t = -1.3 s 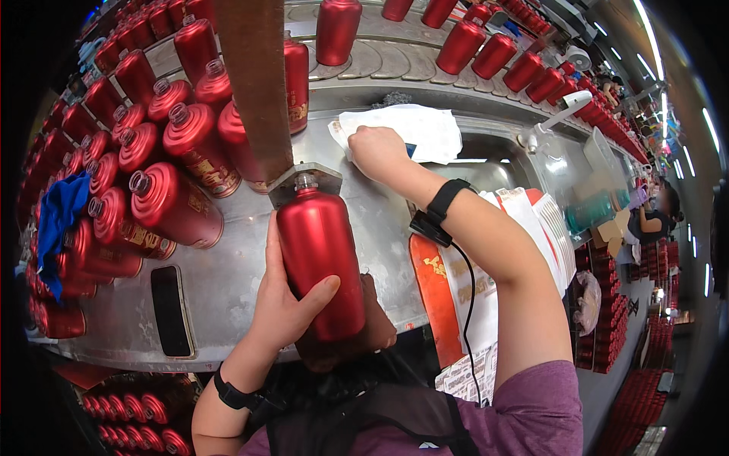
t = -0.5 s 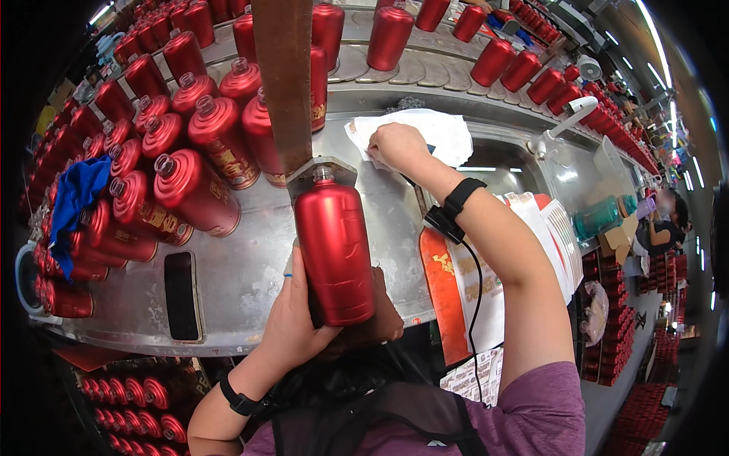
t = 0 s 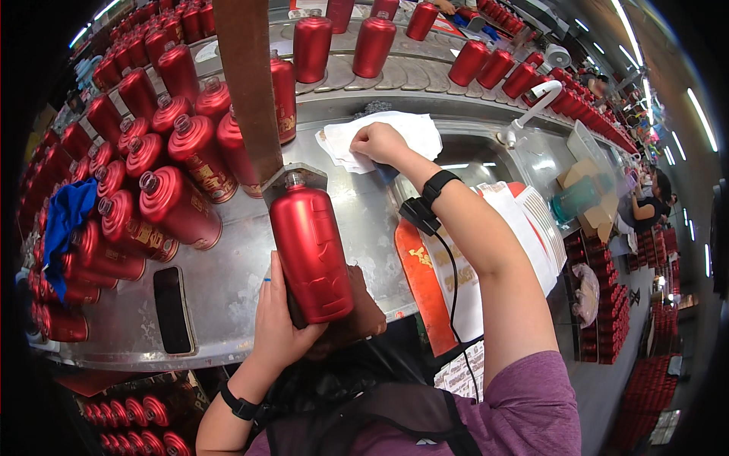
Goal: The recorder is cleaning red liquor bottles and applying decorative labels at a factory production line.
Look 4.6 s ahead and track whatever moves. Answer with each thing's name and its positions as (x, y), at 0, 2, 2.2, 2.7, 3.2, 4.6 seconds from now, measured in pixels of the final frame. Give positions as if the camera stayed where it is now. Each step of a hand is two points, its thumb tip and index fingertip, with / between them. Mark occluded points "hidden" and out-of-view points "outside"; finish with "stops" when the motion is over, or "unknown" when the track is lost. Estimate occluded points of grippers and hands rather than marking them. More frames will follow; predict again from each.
red liquor bottle: (311, 249) (351, 283) (351, 283) (351, 283) (351, 283) (310, 251)
blue squeegee card: (387, 171) hidden hidden (605, 324) (565, 289) (476, 185)
translucent cover sheet: (393, 136) (566, 193) (556, 275) (595, 286) (557, 280) hidden
left hand: (326, 314)/(273, 251) (567, 186)/(601, 141) (559, 231)/(568, 216) (415, 219)/(426, 218) (367, 324)/(363, 319) (340, 317)/(282, 242)
right hand: (353, 148)/(353, 148) (599, 166)/(594, 163) (594, 247)/(593, 240) (629, 292)/(625, 291) (577, 267)/(572, 267) (454, 175)/(461, 173)

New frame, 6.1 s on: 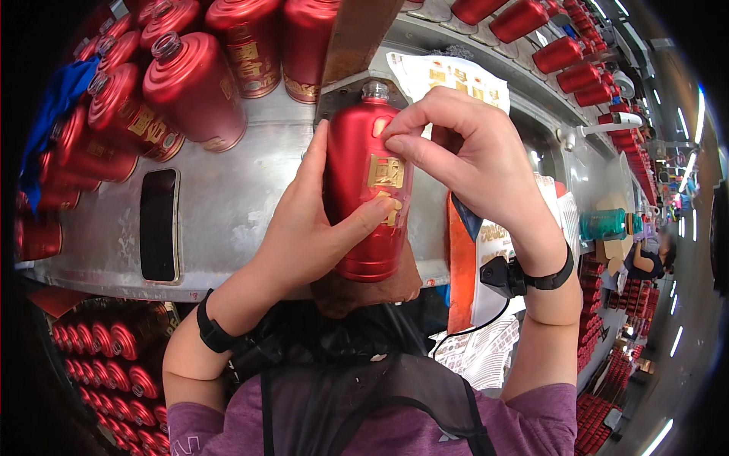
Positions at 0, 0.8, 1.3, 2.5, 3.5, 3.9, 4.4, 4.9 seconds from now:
blue squeegee card: (465, 210) (467, 211) (467, 209) (470, 296) (419, 266) (420, 254) (428, 248) (429, 252)
gold character decal: (386, 182) (380, 180) (381, 179) (367, 189) (364, 176) (366, 177) (375, 178) (374, 179)
right hand: (403, 147)/(401, 135) (398, 143)/(398, 133) (395, 142)/(397, 135) (498, 182)/(439, 223) (385, 219)/(391, 168) (392, 200)/(387, 168) (397, 191)/(391, 161) (394, 200)/(390, 162)

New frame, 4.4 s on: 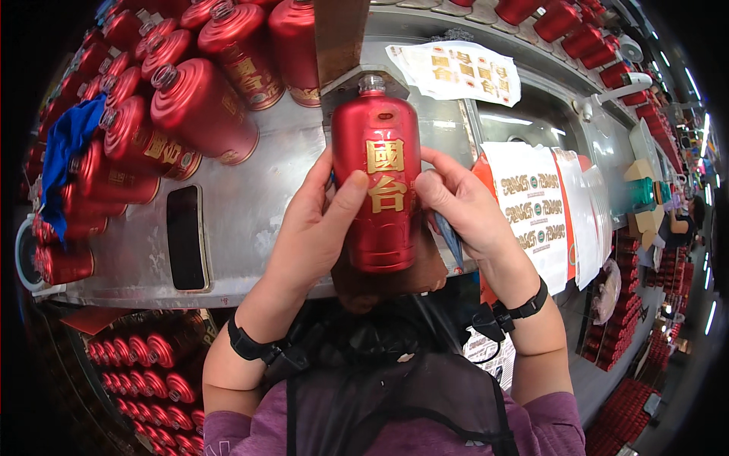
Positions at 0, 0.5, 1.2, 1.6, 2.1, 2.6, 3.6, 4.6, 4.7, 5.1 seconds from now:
blue squeegee card: (448, 235) (449, 238) (445, 192) (445, 185) (442, 187) (414, 92) (455, 100) (448, 119) (445, 118) (439, 116)
gold character decal: (385, 170) (385, 171) (386, 174) (384, 175) (381, 177) (382, 177) (375, 182) (380, 190) stops
left hand: (364, 174)/(354, 138) (374, 183)/(358, 141) (375, 137)/(339, 103) (373, 118)/(360, 99) (366, 115)/(357, 101) (380, 140)/(353, 102) (374, 122)/(358, 105) (391, 148)/(353, 109) stops
right hand: (407, 180)/(402, 151) (405, 189)/(401, 153) (395, 140)/(414, 97) (396, 129)/(402, 97) (397, 125)/(396, 101) (406, 92)/(406, 74) (446, 93)/(437, 86) (440, 123)/(428, 107) (435, 121)/(426, 107) (432, 113)/(418, 105)

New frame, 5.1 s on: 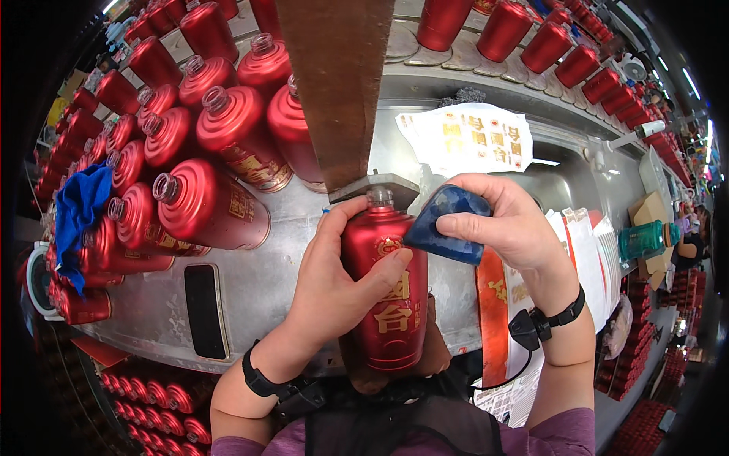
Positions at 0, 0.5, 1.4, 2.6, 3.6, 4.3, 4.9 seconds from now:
blue squeegee card: (449, 225) (437, 222) (467, 219) (422, 217) (447, 236) (444, 237) (459, 222)
left hand: (401, 258)/(367, 205) (401, 254)/(370, 204) (390, 230)/(375, 202) (388, 310)/(340, 211) (396, 317)/(381, 250) (398, 311)/(394, 247) (397, 308)/(383, 241)
right hand: (442, 225)/(428, 210) (427, 225)/(413, 210) (463, 218)/(450, 197) (411, 231)/(411, 205) (437, 234)/(428, 218) (437, 230)/(423, 217) (456, 208)/(444, 190)

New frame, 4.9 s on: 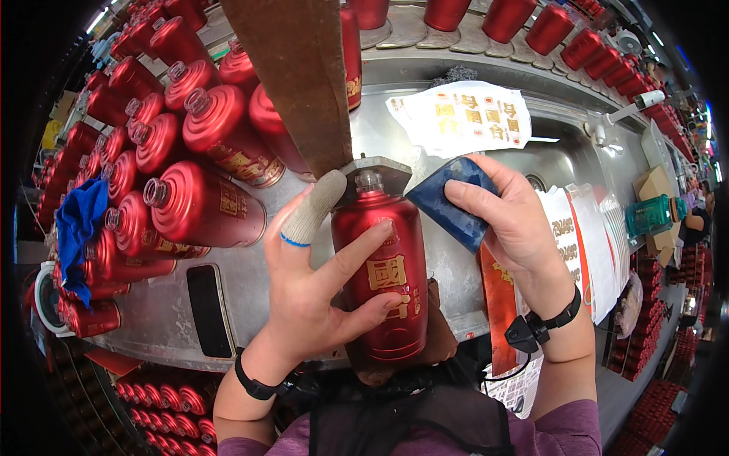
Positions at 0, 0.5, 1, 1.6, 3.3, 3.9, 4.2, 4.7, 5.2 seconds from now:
blue squeegee card: (454, 202) (457, 204) (457, 215) (410, 214) (387, 307) (468, 255) (476, 230) (408, 319) (415, 300)
gold character decal: (386, 276) (387, 275) (387, 275) (389, 279) (401, 259) (395, 255) (388, 247) (396, 254) (401, 255)
left hand: (395, 296)/(376, 227) (386, 292)/(359, 215) (404, 298)/(386, 230) (382, 262)/(326, 186) (402, 359)/(337, 247) (401, 350)/(333, 239) (401, 345)/(331, 236) (402, 347)/(333, 243) (406, 352)/(337, 240)
right hand: (450, 187)/(436, 170) (452, 192)/(443, 176) (449, 204)/(440, 189) (397, 219)/(404, 188) (419, 328)/(386, 298) (459, 252)/(464, 236) (467, 241)/(464, 225) (434, 334)/(410, 312) (439, 324)/(405, 305)

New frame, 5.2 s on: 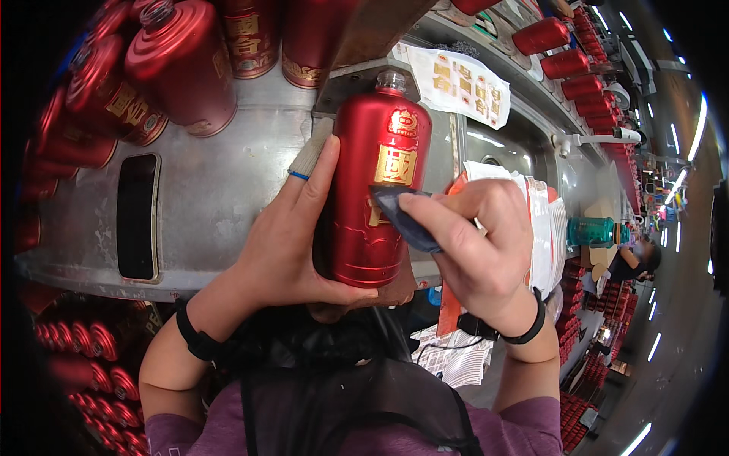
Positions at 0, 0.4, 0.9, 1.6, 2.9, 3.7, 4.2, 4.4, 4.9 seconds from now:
red liquor bottle: (377, 185) (375, 186) (375, 185) (376, 184) (368, 176) (359, 184) (353, 177) (341, 169) (323, 162)
blue squeegee card: (406, 217) (409, 183) (437, 144) (400, 197) (352, 256) (453, 152) (516, 158) (551, 194) (548, 287)
gold character decal: (394, 170) (391, 171) (392, 171) (393, 172) (375, 172) (356, 165) (347, 152) (333, 145) (310, 131)
right hand: (421, 252)/(402, 215) (404, 196)/(400, 170) (423, 178)/(414, 151) (432, 207)/(414, 174) (390, 263)/(383, 257) (446, 166)/(444, 149) (526, 147)/(521, 134) (567, 181)/(555, 173) (554, 264)/(550, 272)

